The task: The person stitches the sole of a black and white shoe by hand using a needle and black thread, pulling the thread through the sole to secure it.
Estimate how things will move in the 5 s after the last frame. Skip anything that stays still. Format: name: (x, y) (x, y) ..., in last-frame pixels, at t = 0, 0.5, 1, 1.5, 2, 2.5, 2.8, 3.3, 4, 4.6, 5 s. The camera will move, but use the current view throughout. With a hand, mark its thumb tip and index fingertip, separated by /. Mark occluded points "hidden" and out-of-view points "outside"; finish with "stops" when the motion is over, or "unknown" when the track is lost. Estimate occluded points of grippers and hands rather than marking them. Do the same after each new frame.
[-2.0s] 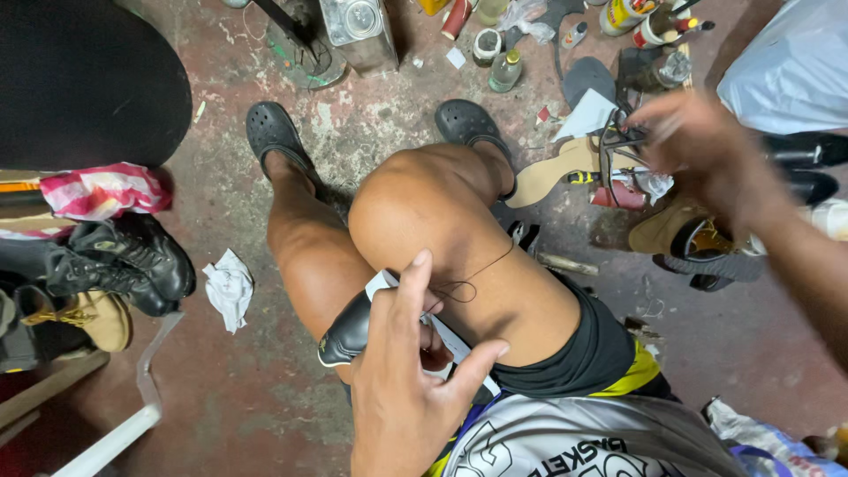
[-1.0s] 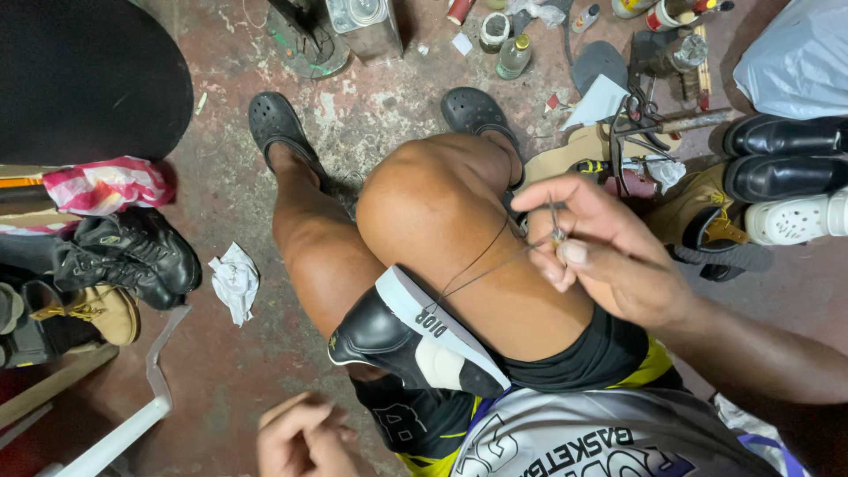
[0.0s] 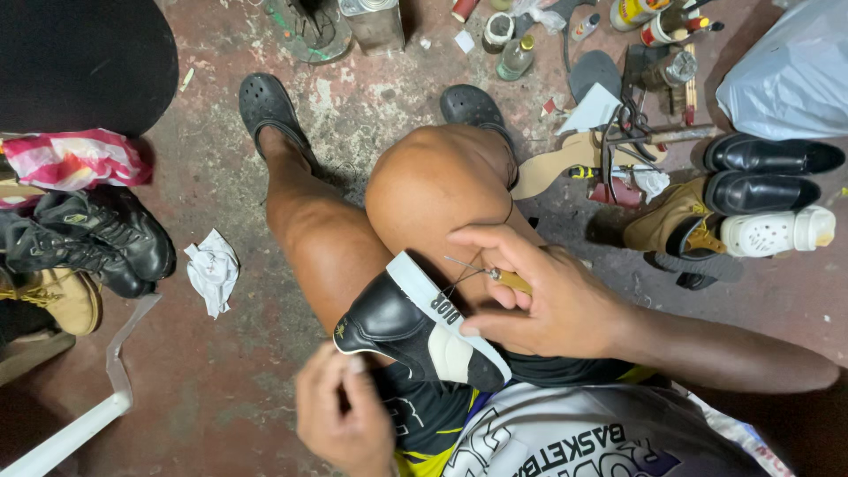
black and white shoe: (413, 331) (418, 324) (418, 338) (420, 361) (424, 356) (417, 345) (429, 365) (419, 360) (428, 336) (443, 341) (437, 340)
wooden-handled stitching awl: (501, 277) (487, 273) (542, 199) (485, 252) (497, 225) (575, 234) (537, 289) (477, 376) (481, 342) (507, 337) (482, 333)
black thread: (466, 272) (449, 284) (491, 271) (503, 209) (509, 187) (481, 262) (494, 248) stops
left hand: (354, 362)/(348, 351) (374, 340)/(381, 356) (397, 352)/(391, 339) (400, 373)/(399, 376) (386, 377)/(379, 402) (371, 373)/(380, 326) (345, 382)/(364, 323) (363, 379)/(381, 329) (420, 358)/(412, 335) (451, 367)/(443, 356) (449, 356)/(436, 349)
right hand: (473, 334)/(458, 238) (486, 321)/(457, 243) (527, 214)/(526, 243) (465, 277)/(490, 296) (473, 241)/(496, 266) (584, 194)/(537, 210) (574, 250)/(550, 227) (470, 381)/(429, 372) (516, 352)/(477, 333) (523, 342)/(499, 334) (525, 339)/(486, 324)

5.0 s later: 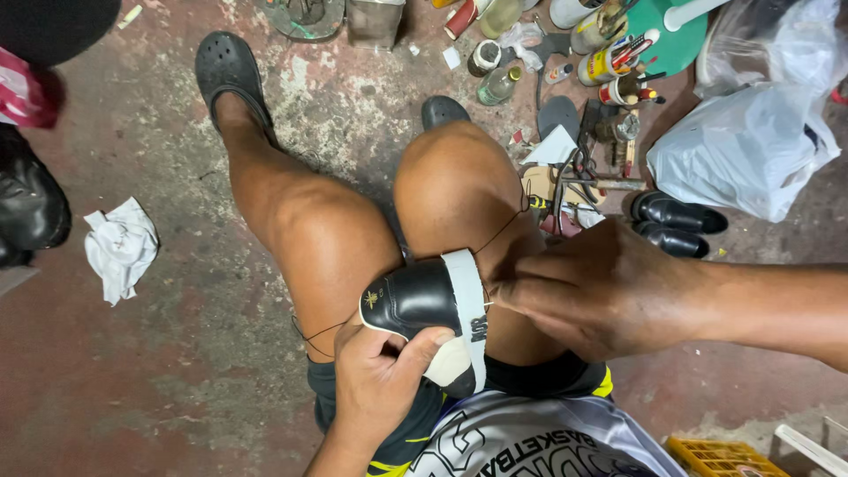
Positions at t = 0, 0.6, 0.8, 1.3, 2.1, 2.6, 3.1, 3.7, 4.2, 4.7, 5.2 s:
black and white shoe: (431, 315) (436, 318) (456, 327) (456, 328) (446, 310) (439, 311) (438, 313) (427, 311) (433, 322) (426, 312) (428, 309)
wooden-handled stitching awl: (493, 303) (490, 306) (548, 295) (562, 279) (545, 275) (537, 273) (530, 271) (474, 278) (511, 287) (482, 292) (501, 279)
black thread: (501, 229) (501, 229) (504, 237) (502, 240) (514, 210) (504, 213) (500, 209) (497, 212) (496, 221) stops
left hand: (443, 332)/(427, 325) (448, 331)/(422, 341) (358, 364)/(368, 371) (424, 363)/(417, 339) (403, 316)/(410, 340) (408, 319)/(410, 342) (407, 324)/(410, 344) (418, 310)/(424, 312) (396, 344)/(404, 335) (435, 348)/(424, 348) (410, 352)/(403, 339)
right hand: (533, 312)/(501, 293) (509, 310)/(497, 300) (538, 308)/(518, 302) (539, 294)/(530, 288) (527, 295)/(507, 288) (519, 296)/(506, 286) (512, 297)/(500, 287) (517, 301)/(489, 283) (521, 301)/(496, 284) (516, 294)/(491, 290) (509, 299)/(492, 280)

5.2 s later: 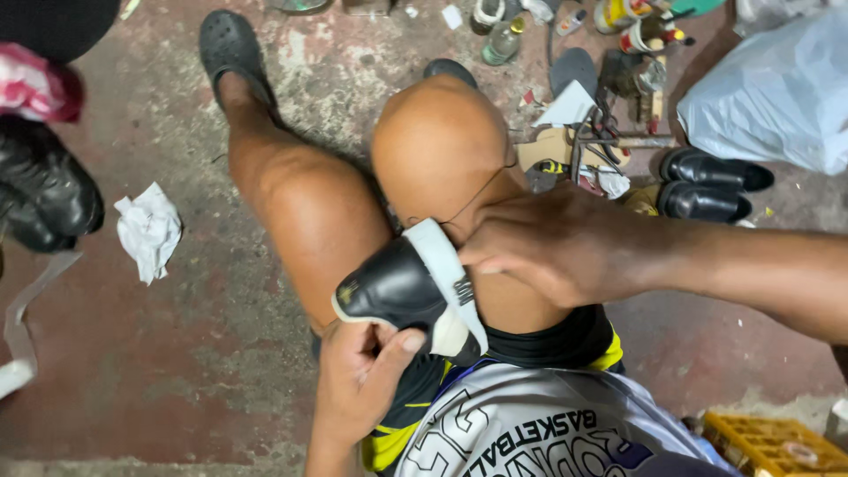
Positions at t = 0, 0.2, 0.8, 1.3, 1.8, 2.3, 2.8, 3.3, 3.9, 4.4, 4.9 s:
black and white shoe: (413, 289) (430, 295) (430, 284) (419, 291) stops
wooden-handled stitching awl: (483, 255) (491, 250) (514, 233) (507, 247) (499, 249) (492, 249) (484, 249) (477, 249) hidden hidden (466, 241)
black thread: (477, 193) (481, 195) (479, 186) (478, 187) (482, 187) (482, 178) (496, 176) (487, 175) (492, 181) (496, 150) (492, 152)
left hand: (401, 332)/(395, 320) (264, 343)/(276, 335) (349, 345)/(345, 343) (380, 316)/(399, 331) (397, 306)/(399, 321) (390, 306)/(397, 326) (396, 317)/(399, 333) (394, 315)/(397, 335) (392, 316)/(392, 340) (383, 315)/(385, 340) (379, 316)/(381, 323)
right hand: (492, 276)/(474, 257) (511, 269)/(491, 256) (509, 252)/(489, 242) (495, 266)/(482, 255) (488, 268)/(478, 254) (486, 268)/(481, 248) (479, 277)/(477, 257) (487, 275)/(483, 249) (487, 267)/(474, 248) (462, 263)/(466, 229) (478, 251)/(475, 228)

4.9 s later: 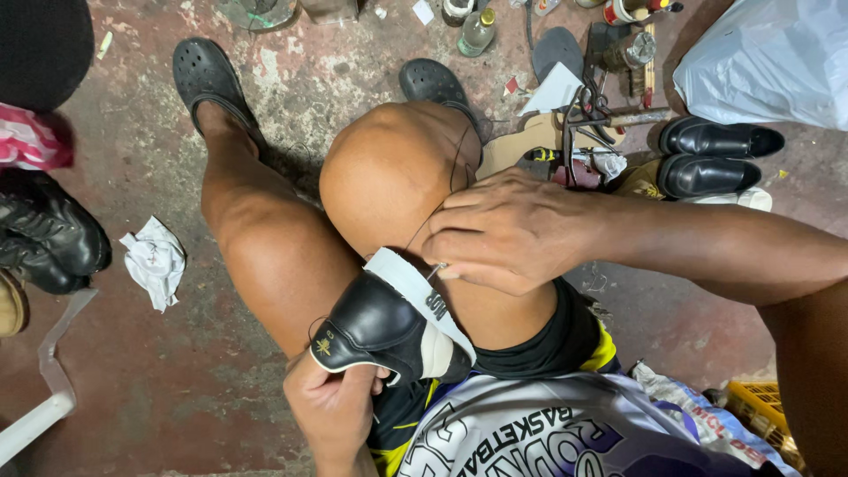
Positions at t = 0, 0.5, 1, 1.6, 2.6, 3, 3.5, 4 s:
black and white shoe: (394, 322) (402, 324) (397, 330) (405, 323) (405, 325) (377, 350) (356, 320) (418, 336)
wooden-handled stitching awl: (437, 269) (457, 268) (433, 287) hidden (483, 211) (516, 220) (510, 227) (473, 271)
black thread: (453, 179) (456, 202) (464, 170) (463, 165) (440, 222) (445, 275) (452, 223) (460, 198)
left hand: (365, 343)/(368, 350) (350, 355)/(347, 342) (373, 347)/(376, 348) (382, 346)/(387, 342) (381, 348)/(384, 352) (308, 383)/(303, 378) (446, 287)/(432, 277) (349, 315)/(333, 267)
right hand: (449, 278)/(445, 255) (469, 282)/(457, 263) (467, 294)/(453, 272) (443, 296)/(453, 279) (478, 261)/(534, 205) (500, 240)/(549, 207) (494, 258)/(549, 221) (460, 303)/(461, 291)

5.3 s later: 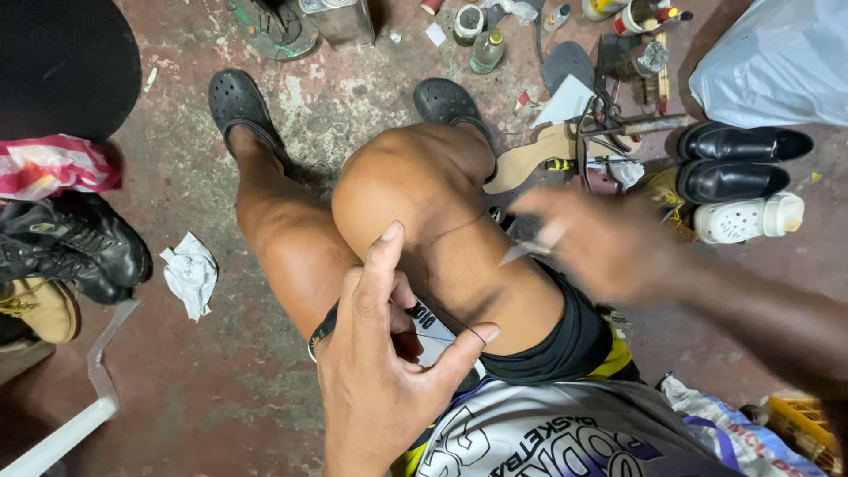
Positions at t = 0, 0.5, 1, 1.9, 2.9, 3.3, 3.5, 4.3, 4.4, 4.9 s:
black and white shoe: (404, 334) (400, 342) (401, 350) (404, 342) (406, 361) (404, 347) (391, 349) (394, 363) (395, 362) (398, 334)
wooden-handled stitching awl: (527, 248) (520, 266) (478, 286) (451, 275) (468, 246) (479, 274) (524, 261) (480, 372) (481, 371) (477, 338)
black thread: (448, 236) (461, 266) (441, 288) (436, 295) (477, 203) (302, 339) (452, 295) (470, 253) stops
left hand: (492, 334)/(392, 226) (369, 381)/(372, 372) (290, 394)/(300, 431) (357, 368)/(364, 383) (380, 372)/(382, 351) (401, 369)/(389, 348) (371, 370)/(371, 341) (343, 391)/(356, 341) (345, 392)/(357, 344) (405, 362)/(396, 337)
right hand: (565, 223)/(535, 205) (515, 290)/(482, 234) (437, 342)/(425, 265) (461, 314)/(445, 266) (436, 268)/(459, 292) (473, 245)/(469, 276) (531, 224)/(490, 242) (453, 376)/(415, 371) (456, 373)/(417, 368) (491, 338)/(459, 330)

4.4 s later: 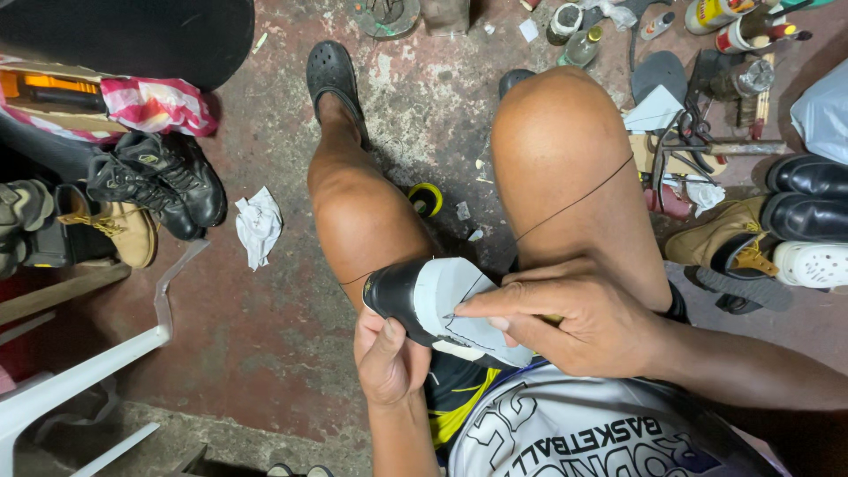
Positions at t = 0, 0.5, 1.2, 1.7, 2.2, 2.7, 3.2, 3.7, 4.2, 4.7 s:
black and white shoe: (440, 307) (442, 287) (457, 278) (457, 279) (472, 289) (511, 281) (495, 290) (470, 289) (464, 288) (457, 285)
wooden-handled stitching awl: (530, 318) (528, 289) (506, 265) (535, 262) (565, 258) (618, 246) (600, 251) (575, 265) (551, 263) (521, 268)
black thread: (576, 201) (576, 201) (576, 201) (576, 201) (517, 216) (507, 240) (520, 236) (533, 209) (528, 206) (522, 199)
left hand: (390, 325)/(405, 286) (446, 314)/(440, 290) (470, 299)/(462, 287) (471, 299)/(463, 293) (393, 333)/(405, 335) (418, 343)/(396, 316) (397, 332)/(421, 326) (454, 309)/(451, 322) (457, 306)/(451, 320) (448, 313)/(447, 323)
right hand: (504, 318)/(467, 306) (543, 291)/(510, 279) (533, 274)/(522, 264) (528, 280)/(518, 269) (544, 280)/(528, 269) (592, 268)/(588, 264) (577, 273)/(564, 273) (546, 285)/(539, 281) (538, 284)/(536, 275) (528, 296)/(532, 268)

